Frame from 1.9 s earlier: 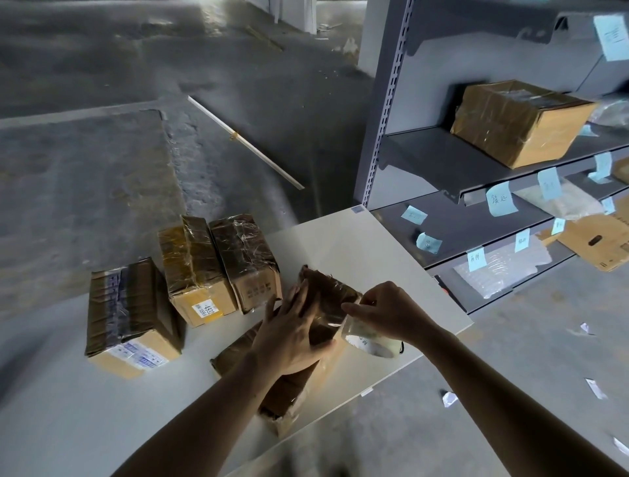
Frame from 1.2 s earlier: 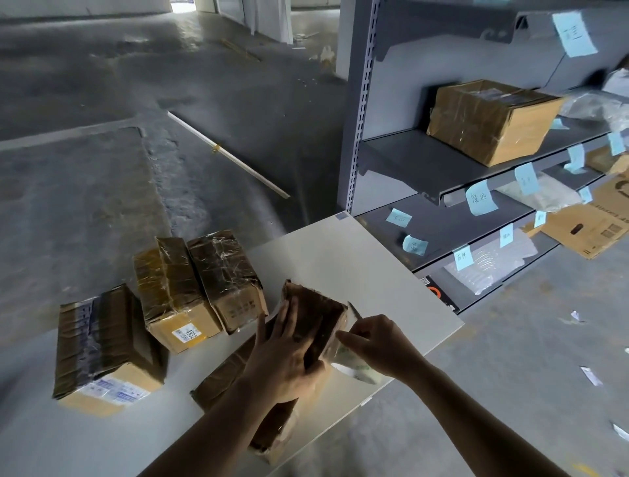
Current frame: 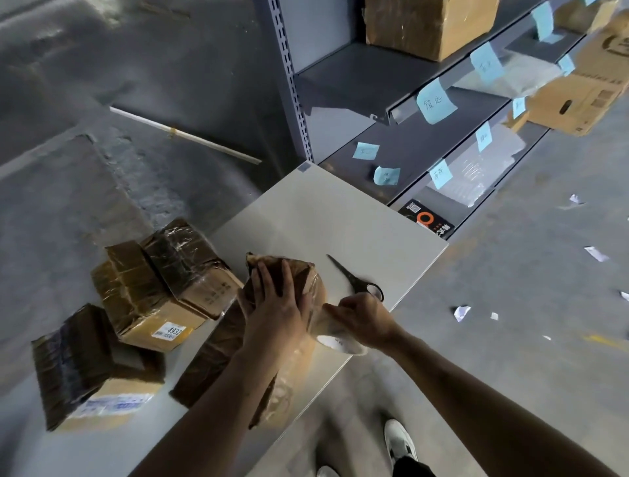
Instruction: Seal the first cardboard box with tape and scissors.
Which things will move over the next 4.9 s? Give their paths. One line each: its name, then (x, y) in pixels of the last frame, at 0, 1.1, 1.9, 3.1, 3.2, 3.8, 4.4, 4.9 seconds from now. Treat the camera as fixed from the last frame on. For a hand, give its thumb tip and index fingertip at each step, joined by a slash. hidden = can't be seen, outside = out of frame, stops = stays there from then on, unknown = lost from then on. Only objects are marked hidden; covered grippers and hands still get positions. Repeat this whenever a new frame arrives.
long crumpled cardboard box: (260, 339) (257, 337) (244, 308) stops
roll of clear packing tape: (340, 334) (337, 336) (318, 346) stops
black-handled scissors: (358, 281) (358, 281) (358, 281) (361, 289) (366, 295) (350, 310) (330, 303) (316, 306)
left hand: (310, 293)/(281, 258) (310, 306)/(282, 262) (294, 297)/(284, 264) (290, 321)/(291, 317) (300, 339)/(298, 338) (305, 325)/(292, 334) (312, 331)/(296, 331) (312, 331)/(296, 332)
right hand: (327, 306)/(358, 319) (329, 320)/(347, 343) (345, 300)/(349, 307) (366, 303)/(366, 294) (372, 313)/(378, 302) (363, 322)/(363, 310) (344, 310)/(341, 304) (334, 313)/(326, 307)

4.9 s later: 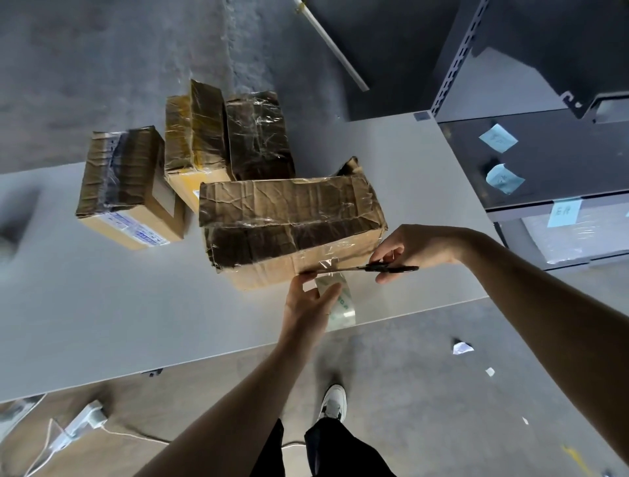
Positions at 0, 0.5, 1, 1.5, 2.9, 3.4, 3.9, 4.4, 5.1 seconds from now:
roll of clear packing tape: (337, 302) (336, 302) (334, 305) (331, 309) (381, 297) (381, 296) (382, 305) (344, 295) (333, 282)
black-handled scissors: (370, 268) (371, 269) (379, 276) (418, 279) (410, 276) stops
left hand: (339, 284)/(323, 274) (341, 284)/(322, 273) (340, 289)/(329, 279) (333, 285)/(338, 281) (374, 261)/(374, 258) (373, 243)/(381, 235) (371, 232)/(373, 224) (287, 255)/(271, 163) (280, 264)/(262, 193)
right hand: (374, 283)/(367, 271) (377, 281)/(366, 272) (387, 288)/(374, 279) (423, 297)/(430, 289) (371, 294)/(378, 309) (392, 273)/(386, 292) (385, 258)/(382, 262) (343, 248)/(343, 252) (330, 228)/(327, 236)

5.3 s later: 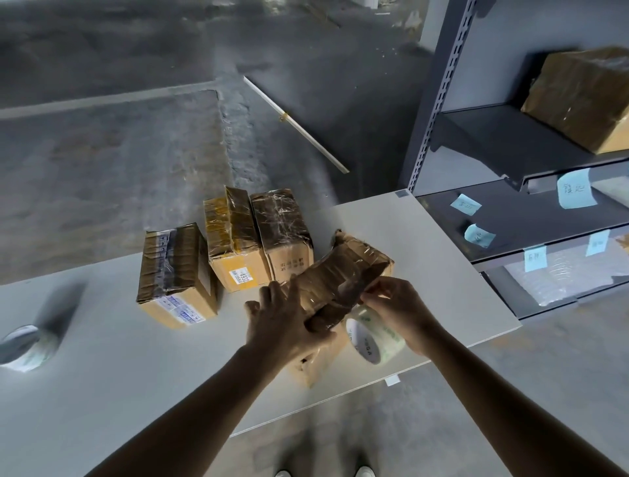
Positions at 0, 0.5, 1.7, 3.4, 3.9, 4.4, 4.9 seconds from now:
long crumpled cardboard box: (324, 300) (324, 306) (325, 306) hidden hidden (306, 311) (311, 316)
roll of clear packing tape: (374, 334) (371, 357) (358, 357) (339, 286) (335, 285) (331, 283) (331, 289)
left hand: (337, 334)/(298, 276) (309, 318)/(295, 271) (325, 350)/(319, 283) unknown
right hand: (360, 293)/(358, 298) (351, 316)/(354, 320) (342, 317)/(342, 320) (309, 266)/(312, 269) unknown

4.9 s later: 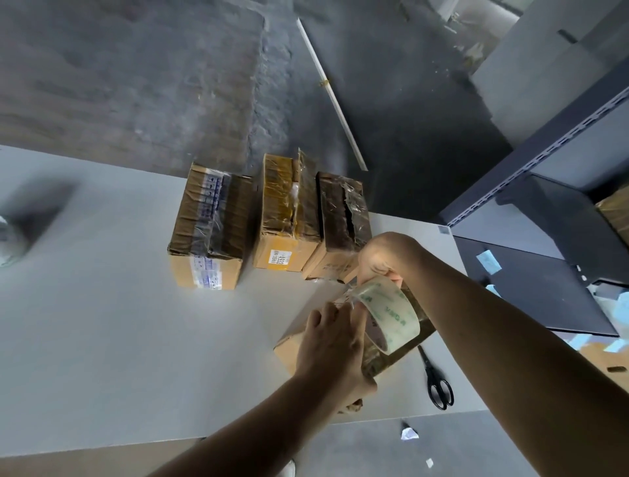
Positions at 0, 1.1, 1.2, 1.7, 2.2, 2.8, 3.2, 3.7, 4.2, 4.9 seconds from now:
long crumpled cardboard box: (359, 336) (369, 334) (371, 334) (376, 333) (382, 334) (380, 335) (380, 336) (377, 334) (369, 329) (373, 331)
roll of clear packing tape: (386, 315) (399, 317) (403, 317) (455, 376) (446, 379) (443, 400) (447, 399) (444, 402) (450, 409) (457, 420)
left hand: (380, 371)/(364, 302) (377, 375)/(352, 294) (374, 376)/(351, 304) (370, 364)/(347, 303) (378, 368)/(382, 291) (376, 369)/(384, 301) (383, 351)/(382, 305) (384, 376)/(396, 314) (371, 394)/(384, 333) (369, 375)/(384, 322)
right hand: (359, 292)/(369, 286) (396, 278)/(381, 293) (396, 277)/(384, 294) (424, 324)/(436, 357) (417, 327)/(413, 345) (413, 346)/(417, 366) (413, 342)/(424, 362) (411, 348)/(421, 366) (424, 360)/(426, 377) (419, 370)/(438, 398)

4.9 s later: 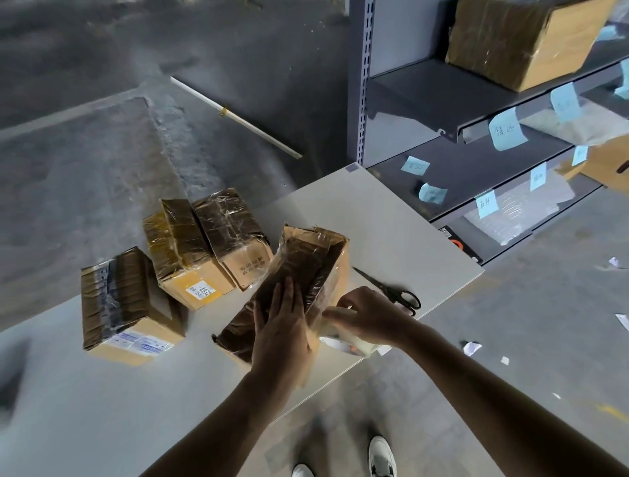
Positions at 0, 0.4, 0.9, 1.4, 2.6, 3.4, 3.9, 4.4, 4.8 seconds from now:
long crumpled cardboard box: (288, 303) (287, 301) (285, 302) (287, 301) (281, 293) (282, 288) (284, 283) (288, 291) (288, 291)
roll of clear packing tape: (347, 335) (342, 335) (354, 338) (346, 342) (332, 349) stops
black-handled scissors: (391, 292) (391, 292) (391, 292) (391, 292) (391, 292) (387, 289) (396, 301) (387, 305) (364, 305)
left hand: (305, 340)/(294, 290) (322, 311)/(298, 291) (304, 340)/(290, 311) (319, 317)/(291, 278) (308, 320)/(293, 278) (307, 317)/(299, 274) (317, 307)/(309, 276) (326, 347)/(306, 346) (326, 333)/(308, 338)
right hand: (325, 312)/(344, 324) (320, 308)/(343, 328) (344, 314)/(367, 338) (335, 321)/(351, 344) (331, 340)/(346, 356) (405, 302)/(398, 293) (404, 315)/(403, 303) (396, 323)/(390, 306) (371, 321)/(363, 303)

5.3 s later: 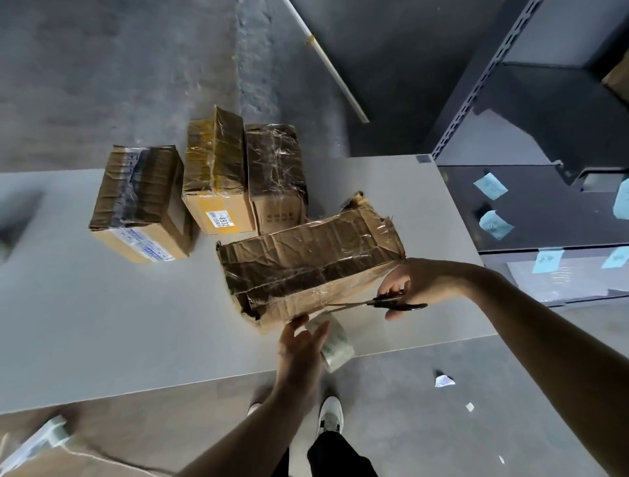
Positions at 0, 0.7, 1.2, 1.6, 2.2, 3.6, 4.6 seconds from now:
roll of clear packing tape: (332, 343) (331, 349) (329, 346) (326, 343) (324, 346) (414, 320) (396, 318)
black-handled scissors: (377, 302) (372, 311) (355, 308) (356, 304) (366, 303) hidden hidden
left hand: (330, 324)/(313, 314) (331, 327)/(313, 315) (330, 329)/(316, 315) (329, 326)/(316, 313) (324, 330)/(320, 322) (415, 295)/(417, 291) (387, 218)/(392, 217)
right hand: (383, 317)/(378, 305) (376, 324)/(377, 315) (359, 318)/(354, 308) (358, 316)/(354, 305) (378, 314)/(371, 306) (418, 316)/(406, 320) (394, 262)/(406, 310)

